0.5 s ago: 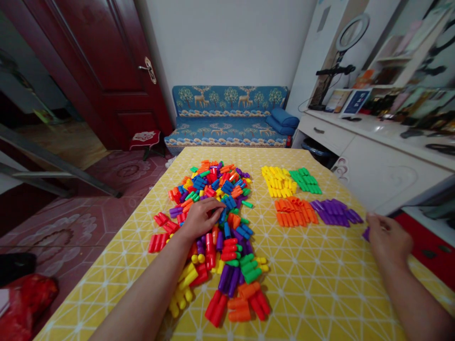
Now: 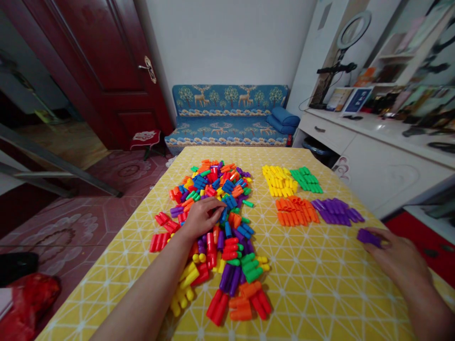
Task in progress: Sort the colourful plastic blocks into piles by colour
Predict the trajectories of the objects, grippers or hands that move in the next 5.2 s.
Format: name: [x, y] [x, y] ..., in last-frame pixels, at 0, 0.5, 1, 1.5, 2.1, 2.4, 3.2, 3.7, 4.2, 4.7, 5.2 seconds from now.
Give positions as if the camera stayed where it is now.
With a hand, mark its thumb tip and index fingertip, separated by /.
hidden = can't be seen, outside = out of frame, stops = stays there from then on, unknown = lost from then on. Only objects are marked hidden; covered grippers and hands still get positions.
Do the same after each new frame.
blue plastic block: hidden [229, 202] [229, 202] [230, 205] [227, 203] [226, 203] [296, 237] [298, 238] [299, 238] stops
left hand: [221, 210]/[227, 208] [222, 209]/[228, 208] [221, 210]/[228, 197] [224, 210]/[228, 200] [225, 209]/[222, 209] [225, 211]/[223, 208] [226, 213]/[224, 204] [226, 211]/[224, 204] [223, 208]/[224, 206] [222, 207]/[224, 207] [215, 201]/[220, 197]

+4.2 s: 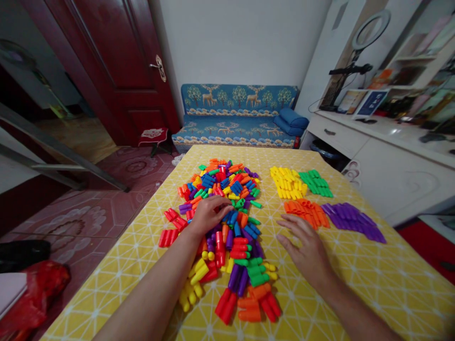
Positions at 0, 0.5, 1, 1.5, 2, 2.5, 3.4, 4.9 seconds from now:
blue plastic block: hidden [231, 218] [232, 217] [314, 223] [328, 241] [323, 241] stops
blue plastic block: hidden hidden hidden [246, 221] [246, 221] [246, 221] [250, 215] [339, 242]
left hand: [233, 208]/[233, 206] [232, 206]/[233, 206] [225, 200]/[229, 196] [225, 201]/[230, 197] [226, 201]/[230, 199] [225, 202]/[231, 200] [231, 206]/[234, 204] [227, 202]/[231, 201]
right hand: [279, 237]/[276, 226] [267, 236]/[256, 230] [231, 219]/[227, 210] [316, 220]/[314, 215] [333, 235]/[340, 246] [257, 232]/[252, 218] [248, 215]/[250, 212] [279, 226]/[274, 217]

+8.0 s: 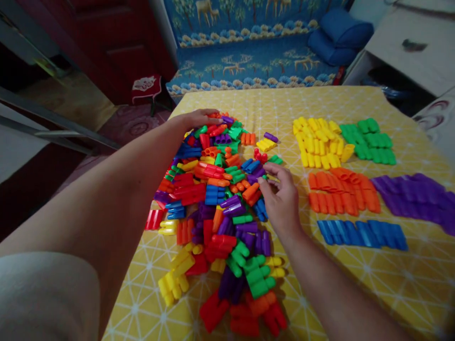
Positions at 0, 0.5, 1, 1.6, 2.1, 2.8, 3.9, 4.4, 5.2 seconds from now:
heap of mixed-colour blocks: [217, 208] [216, 206] [215, 215] [217, 207] [210, 213] [216, 200] [203, 191] [188, 206] [187, 205]
purple plastic block: hidden hidden hidden hidden hidden hidden hidden [196, 163] [207, 172]
right hand: [264, 178]/[263, 167] [262, 177]/[264, 165] [263, 177]/[267, 165] [255, 172]/[269, 153] [226, 153]/[228, 135] [243, 265]/[228, 237] [219, 166]/[240, 140] [242, 160]/[235, 155] [214, 183]/[214, 154]

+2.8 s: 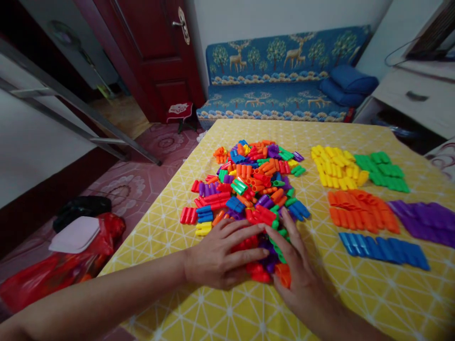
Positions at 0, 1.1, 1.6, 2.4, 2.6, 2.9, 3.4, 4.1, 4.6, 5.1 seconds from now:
heap of mixed-colour blocks: [249, 204] [245, 191] [245, 193] [238, 190] stops
purple plastic block: hidden hidden [238, 171] [246, 179] [251, 179] [256, 178] [274, 170] [272, 173] [371, 184] outside
right hand: [273, 262]/[266, 229] [253, 176]/[270, 158] [275, 173]/[269, 169] [248, 189]/[252, 166] [254, 183]/[257, 173] [257, 181]/[260, 177] [275, 176]/[276, 168] [271, 175]/[272, 167] [375, 185]/[390, 175] outside

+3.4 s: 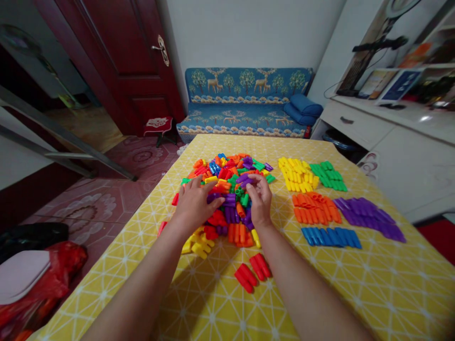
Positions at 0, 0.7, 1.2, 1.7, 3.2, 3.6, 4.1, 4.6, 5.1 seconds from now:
purple plastic block: [245, 179] [244, 181] [311, 185] [381, 223] [384, 217] stops
red plastic block: hidden hidden hidden hidden hidden hidden [225, 213] [248, 220] [285, 242]
red plastic block: hidden hidden hidden hidden [222, 214] [222, 214] [218, 217] [236, 230] [229, 233]
left hand: [225, 197]/[220, 182] [215, 187]/[221, 187] [213, 188]/[218, 188] [213, 189]/[216, 189] [214, 193]/[220, 194] [218, 200]/[227, 189] [224, 220]/[229, 209] [245, 233]/[244, 219] [239, 238]/[234, 225]
right hand: [247, 184]/[249, 177] [244, 183]/[245, 177] [317, 186]/[326, 178] [389, 216]/[389, 214] [247, 214]/[243, 202] [242, 218]/[238, 199] [243, 219]/[241, 203] [250, 227]/[247, 214] [289, 249]/[282, 239]

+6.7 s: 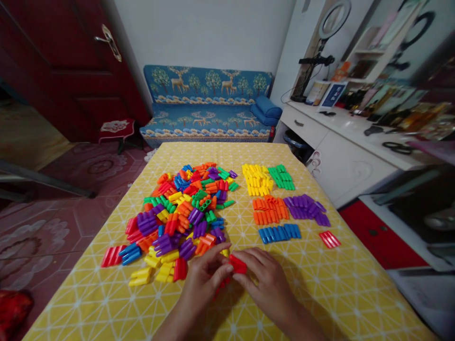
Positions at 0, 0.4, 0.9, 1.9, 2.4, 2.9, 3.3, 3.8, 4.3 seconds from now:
red plastic block: [237, 264] [327, 238] [316, 241] [316, 241] [316, 241] [316, 241] [316, 241] [317, 241] hidden
small red plastic block: hidden hidden hidden hidden [203, 272] [330, 222] [339, 234] [338, 233] hidden
left hand: [232, 264]/[231, 246] [219, 255]/[223, 246] [153, 238]/[153, 227] [183, 249]/[183, 243] [200, 241]/[202, 232] stops
right hand: [240, 268]/[234, 252] [322, 237]/[327, 232] [275, 246]/[274, 233] [211, 266]/[205, 250] [208, 270]/[207, 269] [333, 228]/[334, 223] [349, 237]/[345, 234] [315, 238]/[321, 230] [305, 232]/[304, 223]

